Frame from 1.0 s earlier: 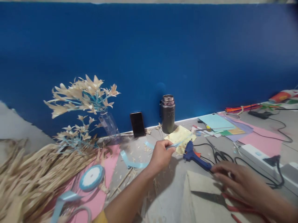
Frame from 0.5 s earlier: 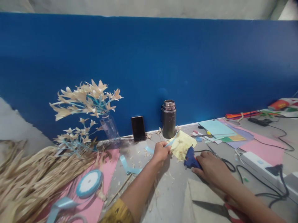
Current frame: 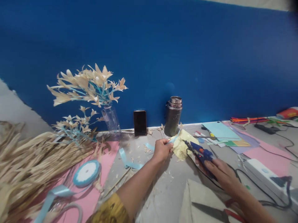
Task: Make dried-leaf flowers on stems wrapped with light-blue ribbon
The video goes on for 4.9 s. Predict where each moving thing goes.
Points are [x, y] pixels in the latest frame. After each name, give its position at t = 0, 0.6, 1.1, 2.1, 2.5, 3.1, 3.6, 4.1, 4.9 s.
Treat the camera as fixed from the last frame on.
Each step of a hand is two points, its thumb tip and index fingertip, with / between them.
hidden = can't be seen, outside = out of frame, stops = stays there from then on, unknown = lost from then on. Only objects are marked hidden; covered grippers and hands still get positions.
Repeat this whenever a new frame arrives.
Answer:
dried-leaf flower on light-blue ribbon-wrapped stem: [174, 139] [177, 141] [177, 141] [177, 139] [177, 139] [179, 142] [191, 148] [194, 150] [195, 150]
dark-blue hot glue gun: [202, 154] [200, 155] [199, 154] [226, 153] [257, 161] [201, 172] stops
left hand: [175, 144]/[172, 146] [177, 147]/[176, 149] [179, 145]/[176, 150] [181, 144]/[176, 147] [181, 144]/[176, 147] [182, 147]/[177, 149] [191, 156]/[187, 157] [193, 154]/[190, 158] [193, 156]/[189, 158]
right hand: [204, 160]/[198, 165] [201, 161]/[198, 170] [200, 161]/[201, 172] [231, 165]/[224, 156] [248, 172]/[244, 164] [205, 161]/[201, 158] [198, 140]/[194, 140] [200, 139]/[203, 145] [203, 141]/[207, 146]

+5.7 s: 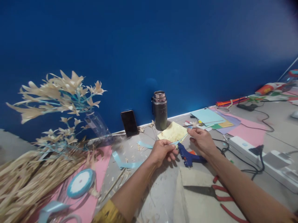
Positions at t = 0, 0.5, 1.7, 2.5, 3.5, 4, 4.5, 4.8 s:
dried-leaf flower on light-blue ribbon-wrapped stem: [182, 139] [163, 131] [167, 132] [167, 132] [167, 133] [168, 133] [171, 131] [183, 138]
dark-blue hot glue gun: [189, 157] [186, 156] [182, 141] [181, 142] [184, 142] [185, 142] [181, 160] [189, 159]
left hand: [178, 145]/[174, 148] [164, 136]/[160, 140] [164, 138]/[161, 138] [166, 137]/[160, 139] [166, 138]/[161, 139] [166, 138]/[161, 139] [168, 139]/[163, 139] [177, 147]/[171, 145]
right hand: [187, 128]/[191, 134] [196, 160]/[193, 153] [187, 144]/[184, 150] [186, 145]/[184, 150] [188, 144]/[185, 150] [188, 144]/[185, 150] [183, 157]/[180, 153] [185, 134]/[181, 135]

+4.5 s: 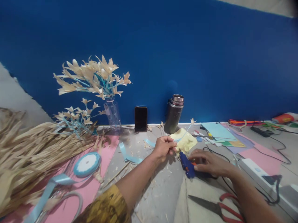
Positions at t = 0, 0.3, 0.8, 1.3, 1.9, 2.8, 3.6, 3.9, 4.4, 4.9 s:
dried-leaf flower on light-blue ribbon-wrapped stem: [183, 136] [196, 146] [199, 147] [196, 141] [195, 142] [200, 143] [197, 145] stops
dark-blue hot glue gun: [190, 167] [199, 169] stops
left hand: [178, 143]/[173, 142] [188, 152]/[181, 150] [192, 152]/[187, 154] [194, 149]/[186, 154] [192, 148]/[187, 154] [192, 154]/[190, 157] [190, 147]/[189, 153] [196, 161]/[190, 155] [191, 149]/[190, 155] [192, 150]/[187, 154]
right hand: [192, 165]/[188, 160] [198, 142]/[193, 142] [198, 139]/[204, 149] [199, 138]/[194, 143] [196, 138]/[200, 145] [195, 141]/[201, 151] [198, 140]/[197, 145] [197, 141]/[199, 148] [197, 140]/[199, 148] [198, 140]/[197, 146]

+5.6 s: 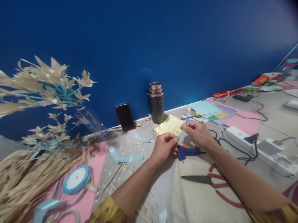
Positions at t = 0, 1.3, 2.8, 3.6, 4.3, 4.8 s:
dried-leaf flower on light-blue ribbon-wrapped stem: [183, 127] [183, 128] [184, 130] [183, 131] [181, 132] [163, 123]
dark-blue hot glue gun: [187, 151] [187, 151] [187, 151] [187, 151] [187, 151] [181, 150]
left hand: [180, 139]/[177, 142] [182, 140]/[182, 145] [178, 137]/[181, 138] [176, 145]/[173, 141] [174, 142]/[173, 145] [162, 132]/[159, 135]
right hand: [181, 126]/[186, 132] [181, 126]/[187, 132] [184, 122]/[191, 131] [181, 125]/[186, 132] [181, 124]/[186, 134] [189, 156]/[185, 148]

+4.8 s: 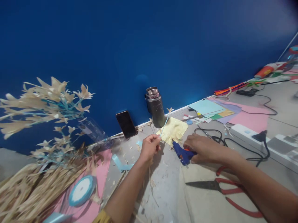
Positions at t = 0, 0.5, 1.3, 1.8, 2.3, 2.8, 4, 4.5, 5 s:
dried-leaf flower on light-blue ribbon-wrapped stem: [163, 127] [161, 124] [162, 125] [163, 125] [161, 124] [179, 129] [185, 134] [188, 134] [187, 135]
dark-blue hot glue gun: [184, 154] [187, 128] [183, 133] [183, 132] [189, 144] [189, 153] stops
left hand: [163, 136]/[160, 140] [160, 135]/[159, 139] [161, 136]/[160, 140] [162, 136]/[160, 141] [159, 135]/[159, 139] [174, 141]/[171, 145] [179, 144]/[177, 150] [180, 148]/[185, 153] [179, 149]/[184, 153]
right hand: [193, 159]/[188, 151] [188, 134]/[185, 138] [183, 139]/[183, 147] [184, 138]/[183, 146] [191, 149]/[186, 145] [186, 130]/[182, 128] [184, 130]/[184, 134] [184, 128]/[194, 138] [183, 128]/[194, 139]

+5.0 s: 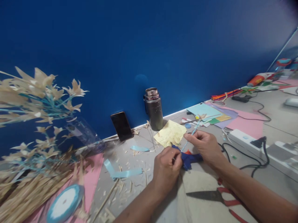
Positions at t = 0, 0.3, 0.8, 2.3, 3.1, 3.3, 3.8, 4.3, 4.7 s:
dried-leaf flower on light-blue ribbon-wrapped stem: [189, 140] [183, 136] [185, 139] [130, 140] [130, 13] [140, 100] [146, 165] [110, 158] [116, 165]
left hand: [179, 156]/[184, 160] [179, 152]/[178, 157] [183, 157]/[180, 161] [131, 163]/[128, 172] [143, 54]/[165, 64] [146, 138]/[141, 149] [139, 198]/[135, 204] [104, 190]/[100, 197] [110, 196]/[109, 203]
right hand: [184, 133]/[196, 145] [186, 134]/[184, 140] [182, 138]/[189, 147] [173, 151]/[177, 155] outside [138, 182]/[140, 183] [142, 170]/[138, 172] [143, 197]/[142, 203] [131, 214]/[135, 222]

